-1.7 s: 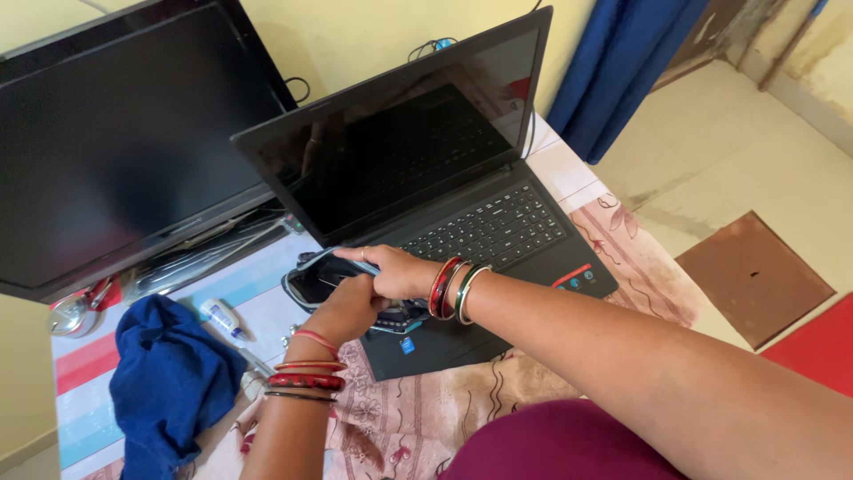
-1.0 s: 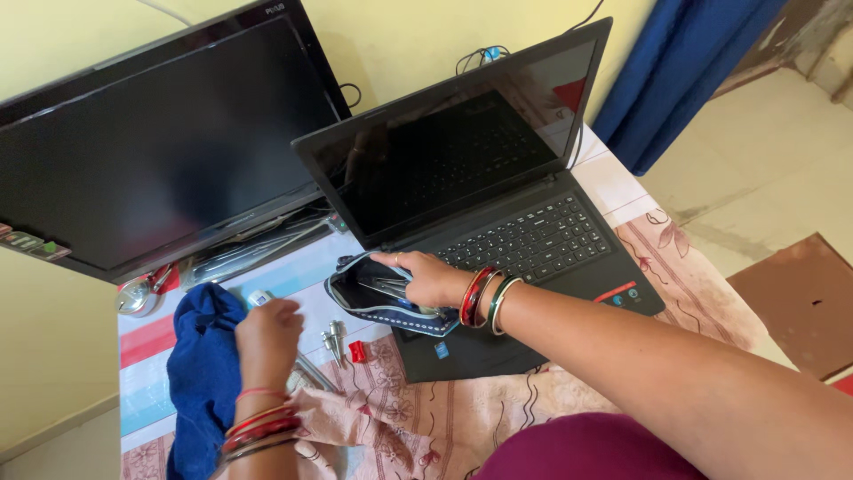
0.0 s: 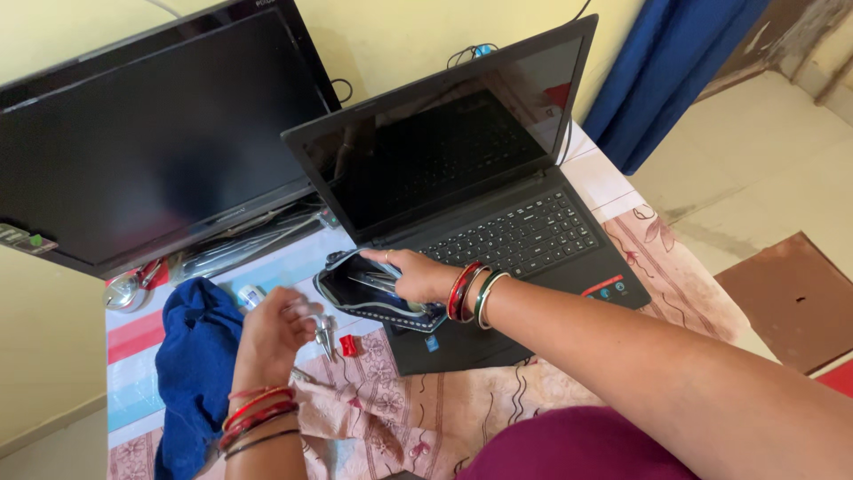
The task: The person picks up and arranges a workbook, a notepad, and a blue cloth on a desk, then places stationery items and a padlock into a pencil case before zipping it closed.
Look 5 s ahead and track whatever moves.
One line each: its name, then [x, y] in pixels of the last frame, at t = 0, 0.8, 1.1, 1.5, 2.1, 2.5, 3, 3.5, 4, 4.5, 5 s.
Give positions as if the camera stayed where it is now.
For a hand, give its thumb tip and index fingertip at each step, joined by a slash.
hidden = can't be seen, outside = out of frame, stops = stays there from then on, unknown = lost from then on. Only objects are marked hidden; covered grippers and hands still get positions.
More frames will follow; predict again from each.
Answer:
dark blue zippered pencil case: [373, 292] [377, 296] [373, 301] [368, 303] [380, 296] [375, 291] [383, 289] [391, 287] [383, 291] [384, 288] [398, 292]
red sharpener: [348, 345] [348, 345] [348, 345] [348, 345] [348, 345] [347, 342] [347, 339] [407, 286] stops
metal drawing compass: [325, 336] [325, 336] [325, 336] [325, 336] [325, 336] [325, 336] [325, 336] [325, 332] [325, 329] [319, 317] [390, 285]
small ruler: [305, 309] [371, 283] [366, 289] [360, 291] hidden hidden hidden hidden hidden hidden hidden
small whitish roll: hidden hidden [286, 378] [308, 347] [355, 282] [357, 278] [366, 272] [367, 272] [368, 272] [368, 272] [340, 279]
left hand: [295, 292]/[304, 300] [313, 306]/[314, 296] [273, 361]/[265, 361] [308, 338]/[283, 337] [320, 291]/[310, 276] [387, 344]/[386, 337] [350, 339]/[343, 333] [348, 280]/[343, 274] [339, 333]/[316, 327] [321, 313]/[319, 317] [387, 270]/[387, 270]
right hand: [407, 289]/[359, 253] [411, 290]/[363, 254] [407, 297]/[357, 261] [400, 301]/[352, 262] [398, 297]/[365, 253] [405, 287]/[367, 245] [411, 291]/[370, 248] [414, 288]/[376, 241] [416, 288]/[375, 254] stops

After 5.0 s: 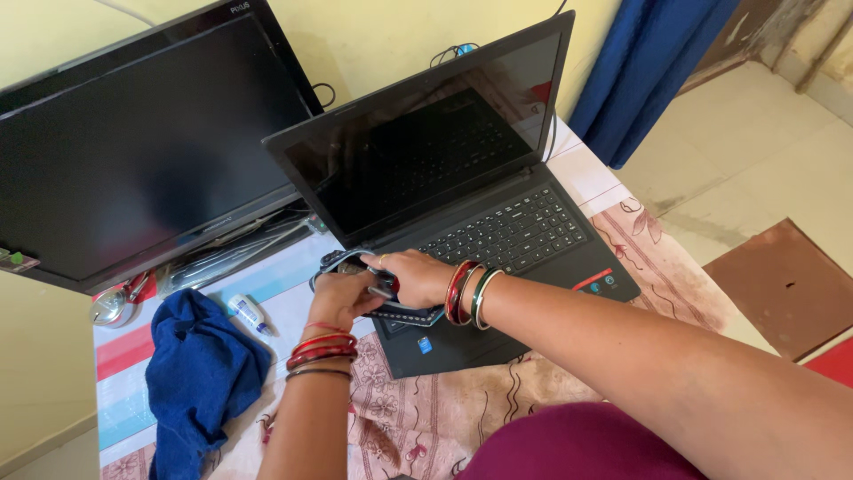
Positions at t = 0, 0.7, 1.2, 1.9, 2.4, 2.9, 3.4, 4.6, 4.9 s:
dark blue zippered pencil case: [386, 296] [314, 315] [313, 310] [313, 311] [314, 312] [236, 362] [204, 411] [274, 351] [270, 335]
blue cloth: [203, 371] [203, 371] [203, 371] [203, 370] [76, 300] [209, 311] stops
small white bottle with blue label: [249, 313] [241, 311] [265, 310] [306, 308] [306, 311] [218, 366] [187, 425] hidden hidden
red sharpener: [393, 285] [333, 313] [321, 313] hidden hidden hidden hidden hidden hidden
metal drawing compass: [377, 289] [319, 305] hidden hidden hidden hidden hidden hidden hidden
small whitish roll: [328, 285] [293, 295] [297, 287] [297, 285] [298, 286] [211, 333] [172, 392] [246, 344] [243, 329]
green pen: hidden hidden hidden hidden hidden outside outside [253, 349] [270, 332]
pink floral cloth: [429, 416] [429, 416] [429, 416] [429, 416] [429, 416] [384, 419] [389, 423] [413, 422] [413, 422]
left hand: [376, 274]/[375, 274] [270, 325]/[258, 307] [266, 310]/[265, 300] [241, 348]/[180, 327] [98, 321]/[72, 299] [123, 457]/[123, 449] outside [300, 375]/[293, 367] [326, 378]/[311, 363]
right hand: [402, 287]/[362, 253] [348, 315]/[309, 273] [336, 315]/[312, 269] [341, 316]/[316, 268] [336, 318]/[318, 272] [272, 365]/[236, 316] [230, 409]/[194, 363] [315, 348]/[281, 317] [322, 340]/[310, 302]

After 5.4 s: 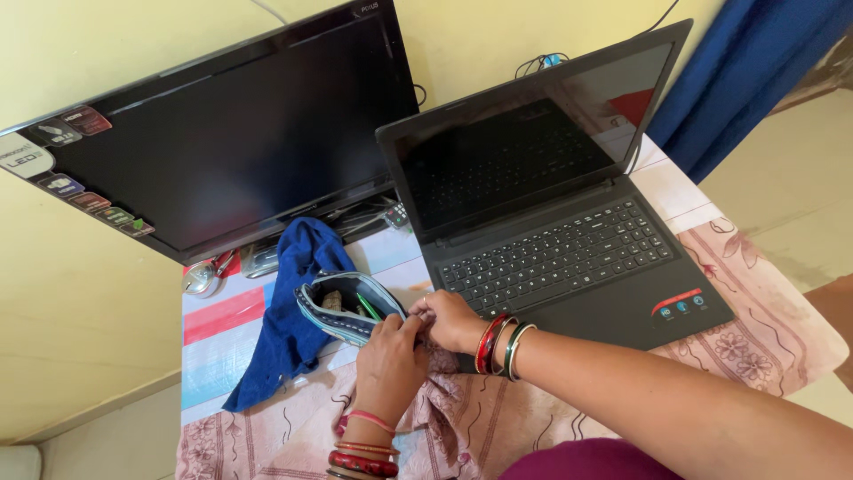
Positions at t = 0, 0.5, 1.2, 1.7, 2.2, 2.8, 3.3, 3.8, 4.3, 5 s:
dark blue zippered pencil case: [350, 309] [340, 325] [330, 311] [333, 308] [345, 310] [346, 304] [352, 307] [383, 301] [359, 305] [343, 313]
small whitish roll: [332, 301] [320, 321] hidden hidden hidden hidden hidden hidden hidden hidden
green pen: [367, 307] [349, 316] hidden hidden hidden hidden hidden hidden hidden hidden
left hand: [419, 349]/[419, 323] [408, 321]/[393, 311] [379, 306]/[371, 311] [368, 290]/[363, 296] [395, 288]/[388, 296] [393, 290]/[389, 292] [410, 288]/[405, 293] [348, 292]/[341, 300] [349, 292]/[345, 298] [298, 311]/[298, 320]
right hand: [423, 328]/[414, 314] [401, 310]/[391, 303] [382, 298]/[387, 289] [386, 289]/[386, 279] [405, 302]/[405, 296] [403, 290]/[403, 287] [420, 298]/[428, 292] [432, 286]/[433, 281] [371, 298]/[373, 298] [377, 296]/[376, 298]

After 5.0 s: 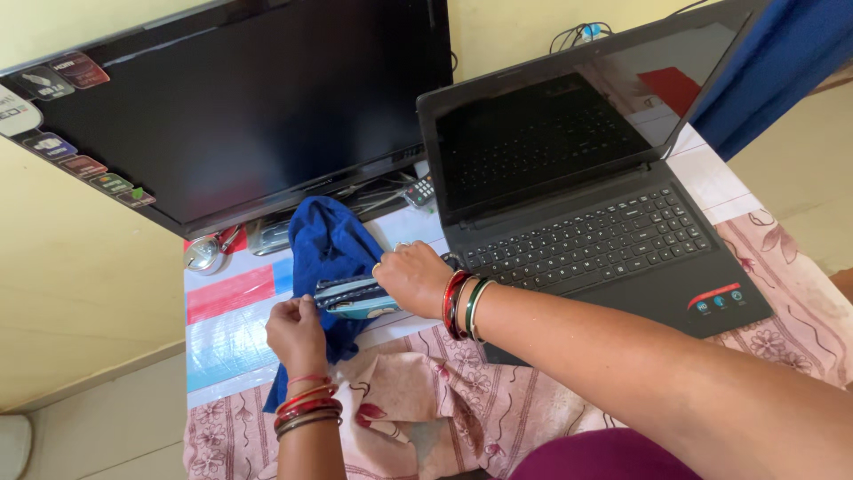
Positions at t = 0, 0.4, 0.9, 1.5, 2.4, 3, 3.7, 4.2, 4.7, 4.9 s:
dark blue zippered pencil case: [360, 296] [382, 292] [382, 309] [372, 340] [388, 331] stops
round silver padlock: [204, 255] [204, 255] [204, 255] [204, 245] [219, 274] [260, 271] outside outside outside outside
left hand: [305, 291]/[305, 300] [308, 298]/[309, 306] [322, 299]/[327, 304] [235, 260]/[191, 254] [251, 281]/[216, 301] [246, 260]/[253, 239] outside outside outside outside
right hand: [394, 279]/[393, 281] [338, 316]/[339, 297] [338, 308]/[336, 305] [288, 289]/[277, 265] [298, 294]/[284, 274] [217, 215]/[239, 206] outside outside outside outside

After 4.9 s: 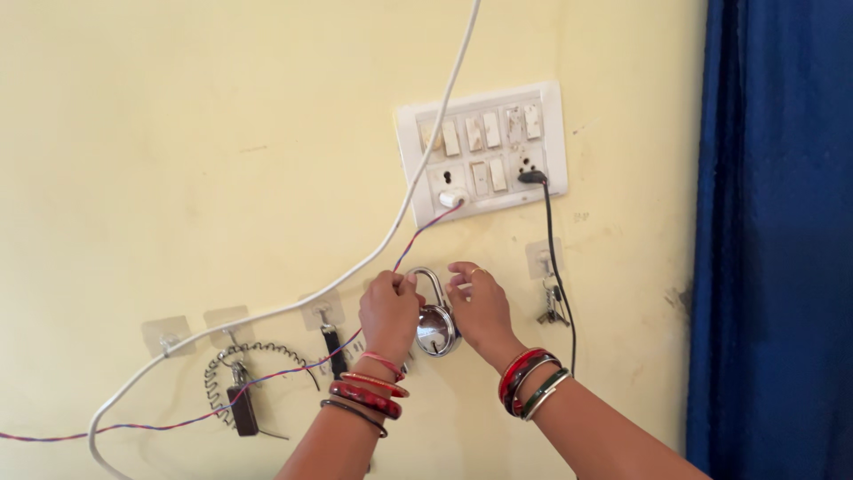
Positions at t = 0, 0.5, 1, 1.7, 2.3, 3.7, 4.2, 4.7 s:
round silver padlock: [435, 325] [429, 294] [486, 299] [553, 294] [559, 272] [545, 301] hidden hidden
left hand: [411, 275]/[410, 291] [405, 246]/[404, 261] [472, 242]/[467, 258] [548, 254]/[539, 261] [550, 264]/[534, 279] outside outside outside
right hand: [449, 286]/[451, 269] [457, 260]/[453, 229] [509, 261]/[507, 241] [571, 269]/[557, 273] [558, 279]/[558, 265] outside outside outside

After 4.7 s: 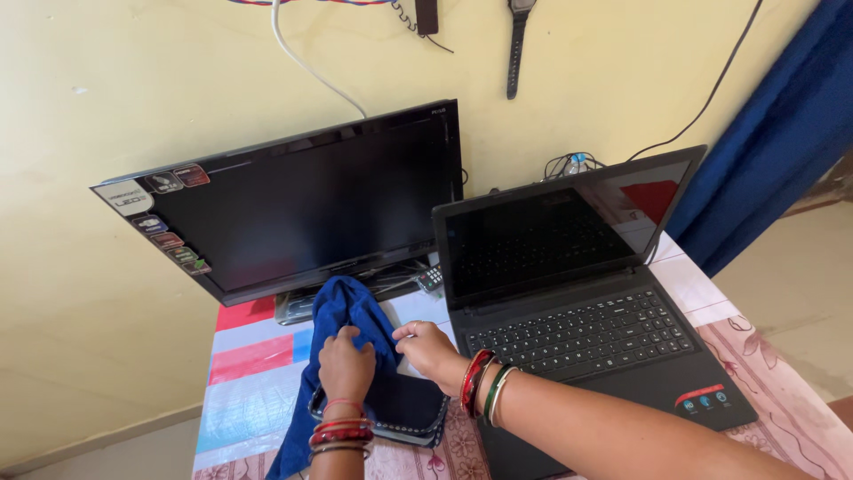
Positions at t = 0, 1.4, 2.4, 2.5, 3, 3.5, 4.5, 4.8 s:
dark blue zippered pencil case: [393, 405] [393, 405] [376, 387] [367, 381] [383, 382] [391, 378] [399, 402] [410, 390]
blue cloth: [344, 320] [300, 350] stops
left hand: [368, 345]/[355, 332] [442, 301]/[416, 291] [328, 354]/[332, 366] [311, 363]/[317, 372] [314, 381]/[308, 381] [334, 359]/[343, 374] [338, 335]/[339, 341] [358, 316]/[360, 321]
right hand: [401, 346]/[395, 339] [444, 343]/[443, 332] [420, 385]/[411, 383] [415, 374]/[413, 377] [441, 363]/[437, 363] [408, 367]/[406, 358] [371, 368]/[391, 381] [381, 328]/[370, 320]

